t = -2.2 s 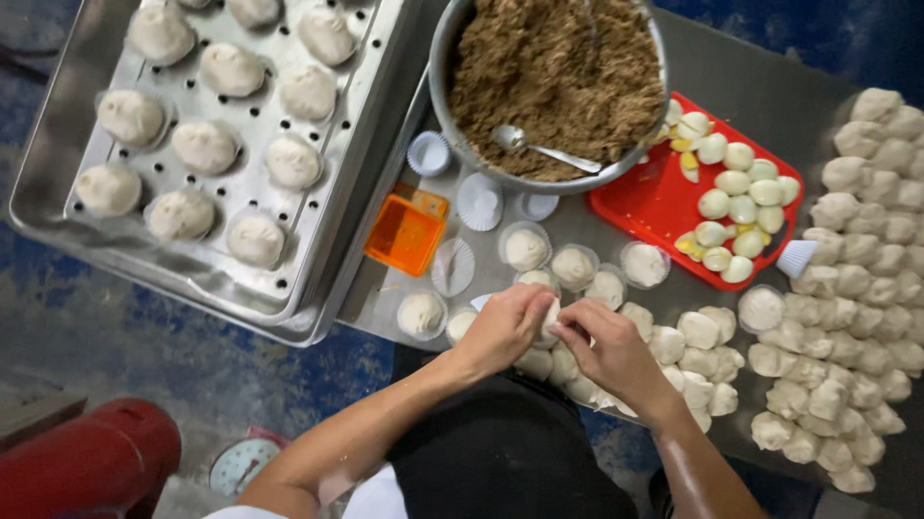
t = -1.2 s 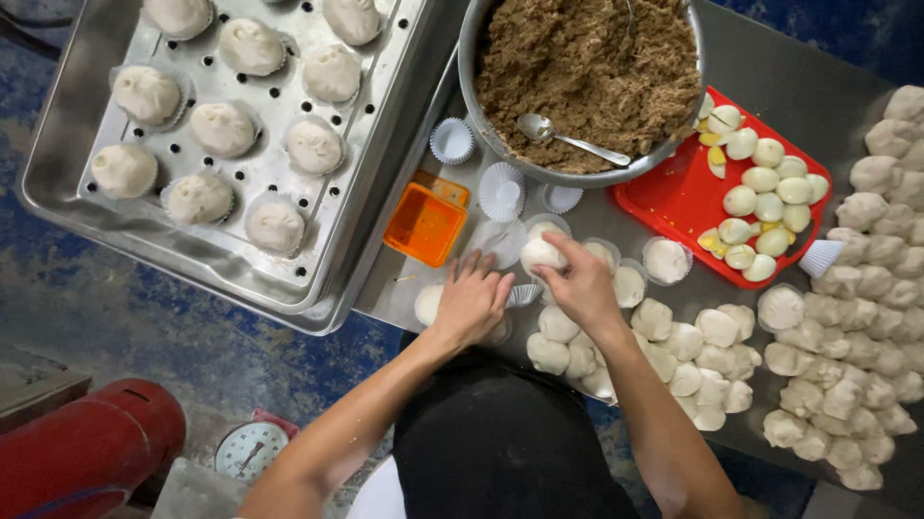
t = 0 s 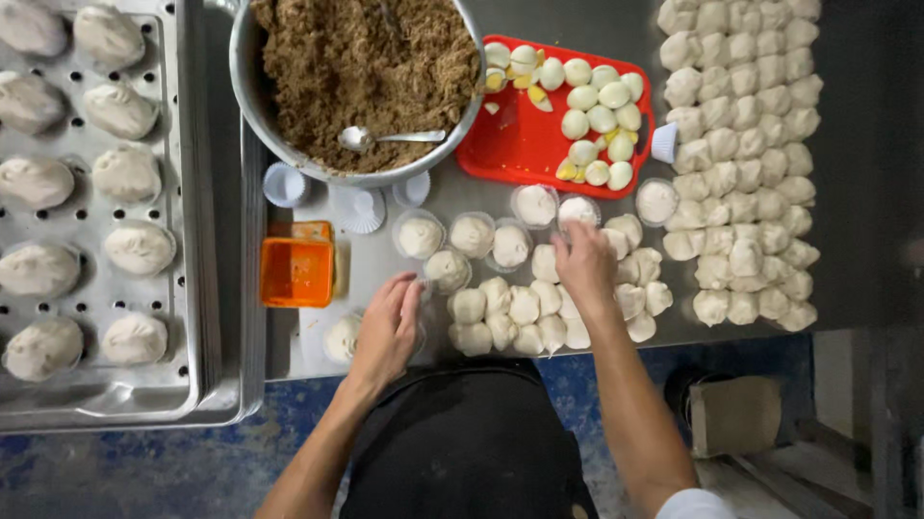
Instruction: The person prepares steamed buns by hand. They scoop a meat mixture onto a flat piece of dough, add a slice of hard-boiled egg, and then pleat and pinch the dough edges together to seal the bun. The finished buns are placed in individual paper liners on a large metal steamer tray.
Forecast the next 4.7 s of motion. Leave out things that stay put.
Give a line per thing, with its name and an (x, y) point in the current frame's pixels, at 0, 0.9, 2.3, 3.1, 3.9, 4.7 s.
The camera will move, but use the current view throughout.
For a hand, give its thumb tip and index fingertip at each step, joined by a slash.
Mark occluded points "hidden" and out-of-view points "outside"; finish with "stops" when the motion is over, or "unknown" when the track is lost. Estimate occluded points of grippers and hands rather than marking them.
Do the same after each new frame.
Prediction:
white dough bun: (546, 262) (398, 303) (355, 249) (344, 213) (332, 197) (332, 148)
metal spoon: (391, 138) (391, 138) (345, 145) (378, 172) (374, 145) (382, 158)
white paper liner: (577, 206) (570, 234) stops
left hand: (415, 291)/(422, 287) (315, 245)/(400, 169) (314, 237)/(338, 233) (321, 200)/(332, 196) (298, 181)/(319, 174) (302, 136)/(320, 123)
right hand: (552, 246)/(563, 224) (406, 288)/(428, 167) (354, 150)/(357, 144) (395, 168)/(386, 167) (394, 151)/(383, 147) (415, 168)/(400, 167)

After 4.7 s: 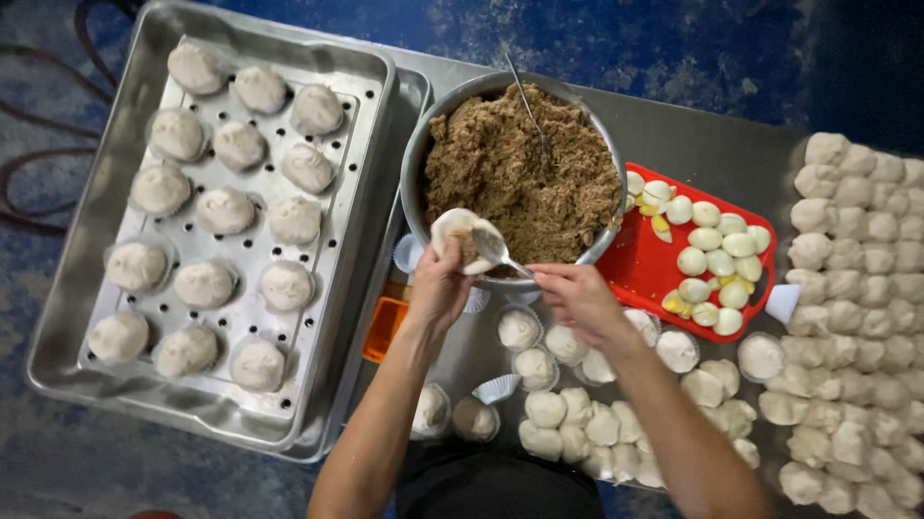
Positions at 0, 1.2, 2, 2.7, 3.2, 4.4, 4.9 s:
white dough bun: (465, 241) (448, 298) (497, 302) (510, 320) (505, 309) (532, 333) (524, 320)
hard-boiled egg slice: hidden (675, 298) (641, 241) (512, 324) (511, 313) hidden hidden
left hand: (450, 235)/(465, 224) (434, 286)/(444, 275) (484, 292)/(498, 275) (515, 321)/(520, 294) (507, 320)/(504, 283) (531, 346)/(543, 300) (519, 320)/(523, 288)
right hand: (540, 279)/(525, 273) (689, 249)/(696, 243) (637, 243)/(643, 237) (545, 326)/(541, 309) (543, 331)/(543, 308) (543, 349)/(547, 334) (533, 339)/(537, 322)

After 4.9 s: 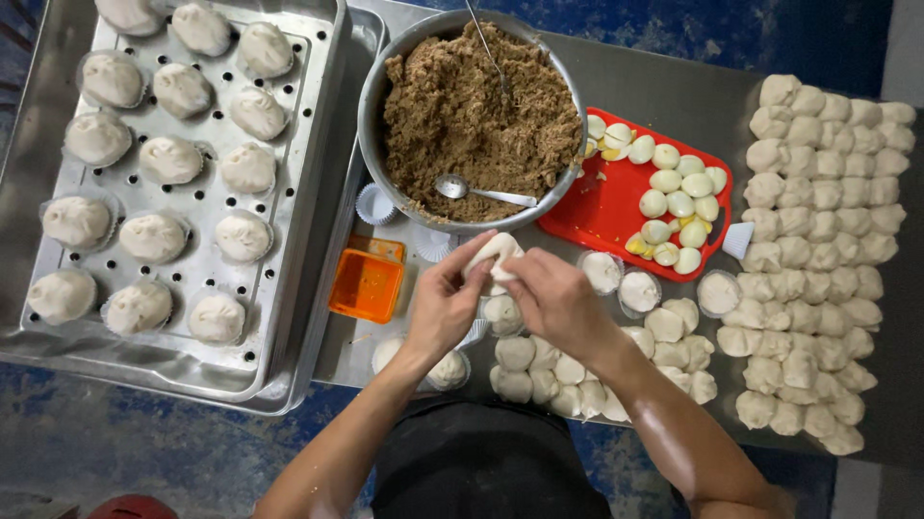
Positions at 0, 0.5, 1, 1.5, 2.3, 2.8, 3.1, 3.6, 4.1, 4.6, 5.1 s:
white dough bun: (495, 261) (504, 260) (480, 287) (498, 297) (497, 280) (501, 294) (512, 294) (496, 309) (544, 304) (522, 308) (515, 312)
white paper liner: (472, 332) (472, 332) (472, 332) (472, 332) (472, 332) (472, 332) (472, 332) (472, 332) (472, 332) (472, 332) (455, 308)
left hand: (490, 263)/(494, 232) (478, 272)/(497, 237) (472, 315)/(485, 255) (471, 286)/(519, 255) (477, 264)/(513, 257) (490, 263)/(511, 272) (505, 271)/(517, 270) (477, 262)/(526, 282) (462, 278)/(456, 265) (456, 299)/(449, 286) (442, 307)/(420, 276)
right hand: (504, 278)/(507, 260) (511, 280)/(518, 255) (512, 294)/(515, 259) (513, 306)/(512, 292) (513, 290)/(518, 270) (509, 296)/(514, 285) (512, 305)/(512, 293) (495, 321)/(493, 286) (537, 316)/(551, 281) (519, 323)/(530, 288) (509, 323)/(520, 288)

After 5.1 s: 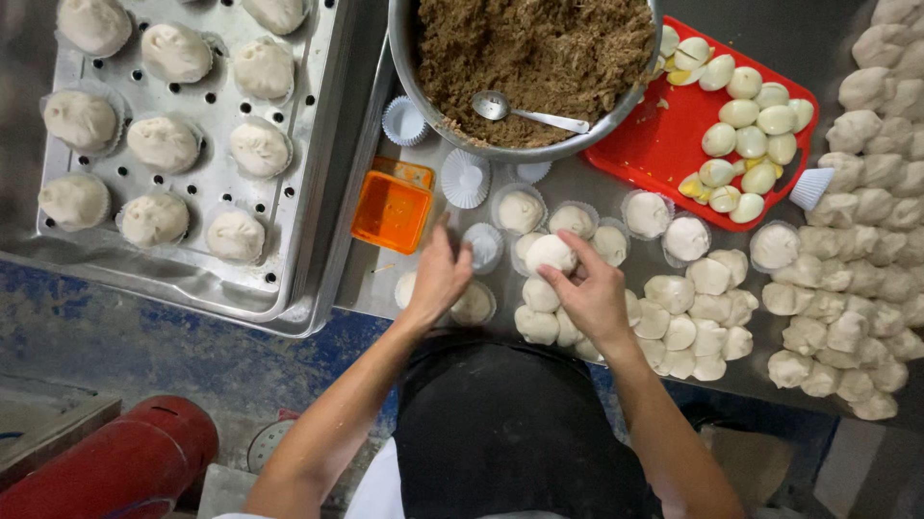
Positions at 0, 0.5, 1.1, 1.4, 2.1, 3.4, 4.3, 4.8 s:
white dough bun: (550, 257) (560, 230) (571, 201) (590, 180) stops
white dough bun: (577, 290) (577, 290) (577, 290) (577, 290) (577, 290) (613, 300) (644, 390) (566, 382)
left hand: (467, 246)/(445, 211) (433, 241)/(429, 228) (463, 226)/(484, 212) (458, 232)/(479, 220) (543, 248)/(561, 250) (533, 266)/(543, 266) (627, 334)/(674, 259) (567, 417)/(575, 380)
right hand: (539, 269)/(555, 231) (477, 255)/(464, 226) (557, 219)/(598, 185) (582, 197)/(606, 158) (602, 189)/(606, 183) (614, 300)/(629, 292) (655, 425)/(753, 344) (592, 380)/(583, 362)

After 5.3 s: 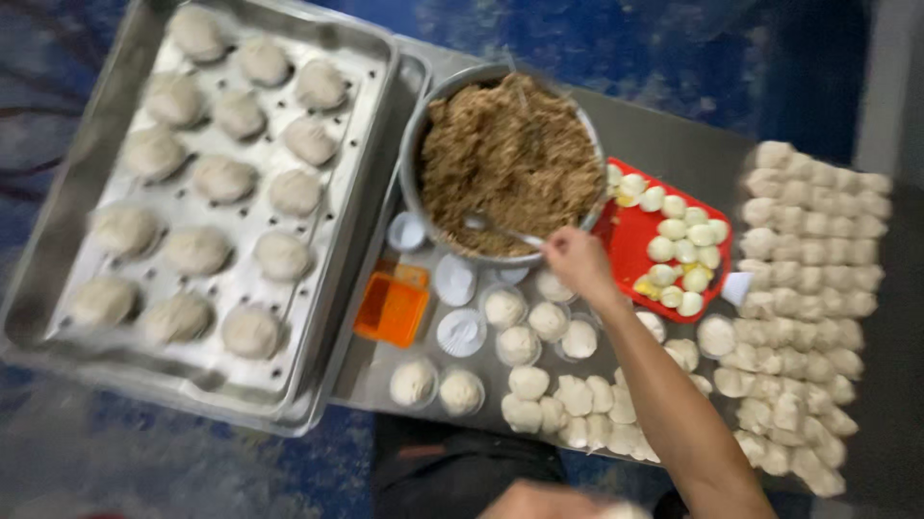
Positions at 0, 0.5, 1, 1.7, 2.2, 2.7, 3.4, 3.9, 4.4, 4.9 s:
white dough bun: (621, 512) (471, 338) (432, 249) (427, 262) (464, 185) (407, 232) (457, 218) (456, 220) (459, 230) (422, 258)
metal spoon: (511, 234) (510, 207) (485, 243) (499, 247) (507, 223) (485, 244) (489, 233) (507, 226) (492, 244) (506, 221)
left hand: (597, 485)/(609, 473) (465, 325)/(478, 324) (435, 248)/(442, 239) (431, 263)/(436, 253) (443, 168)/(465, 164) (402, 224)/(407, 214) (457, 205)/(458, 197) (454, 211)/(460, 202) (456, 224)/(458, 208) (403, 244)/(422, 239)
right hand: (542, 242)/(550, 239) (520, 226)/(516, 215) (494, 244)/(487, 241) (514, 245)/(507, 240) (519, 248)/(515, 221) (495, 248)/(488, 244) (500, 256)/(499, 233) (515, 251)/(515, 230) (513, 273)/(512, 250) (672, 291)/(681, 277)

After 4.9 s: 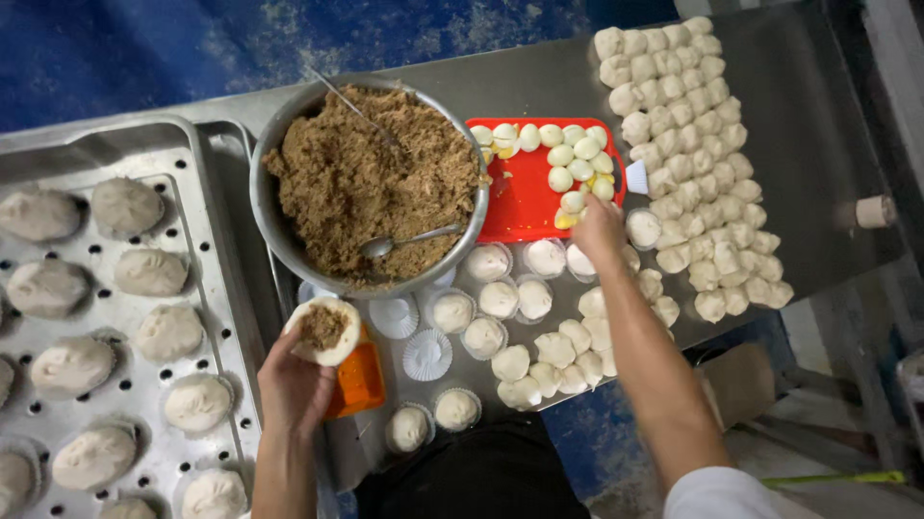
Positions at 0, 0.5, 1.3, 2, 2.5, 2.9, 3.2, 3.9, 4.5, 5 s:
white dough bun: (323, 330) (349, 332) (368, 345) (371, 353) (415, 337) (408, 351) (409, 362) (386, 344) (403, 371) (411, 373)
hard-boiled egg slice: hidden (573, 194) (505, 198) (506, 197) (451, 295) (405, 344) (407, 358) (382, 347) (397, 366) hidden
hard-boiled egg half: hidden hidden (469, 215) (457, 230) stops
left hand: (294, 327)/(314, 305) (311, 333)/(332, 305) (351, 340)/(362, 316) (353, 345)/(366, 323) (393, 329)/(408, 307) (412, 343)/(413, 316) (404, 360)/(409, 321) (384, 356)/(368, 317) (399, 370)/(399, 332) (414, 364)/(423, 328)
right hand: (580, 214)/(582, 196) (588, 189)/(575, 184) (495, 205)/(504, 182) (505, 200)/(505, 187) (466, 311)/(458, 267) (432, 365)/(416, 346) (438, 353)/(429, 332) (423, 348)/(430, 332) (431, 366)/(427, 342) (426, 374)/(416, 352)

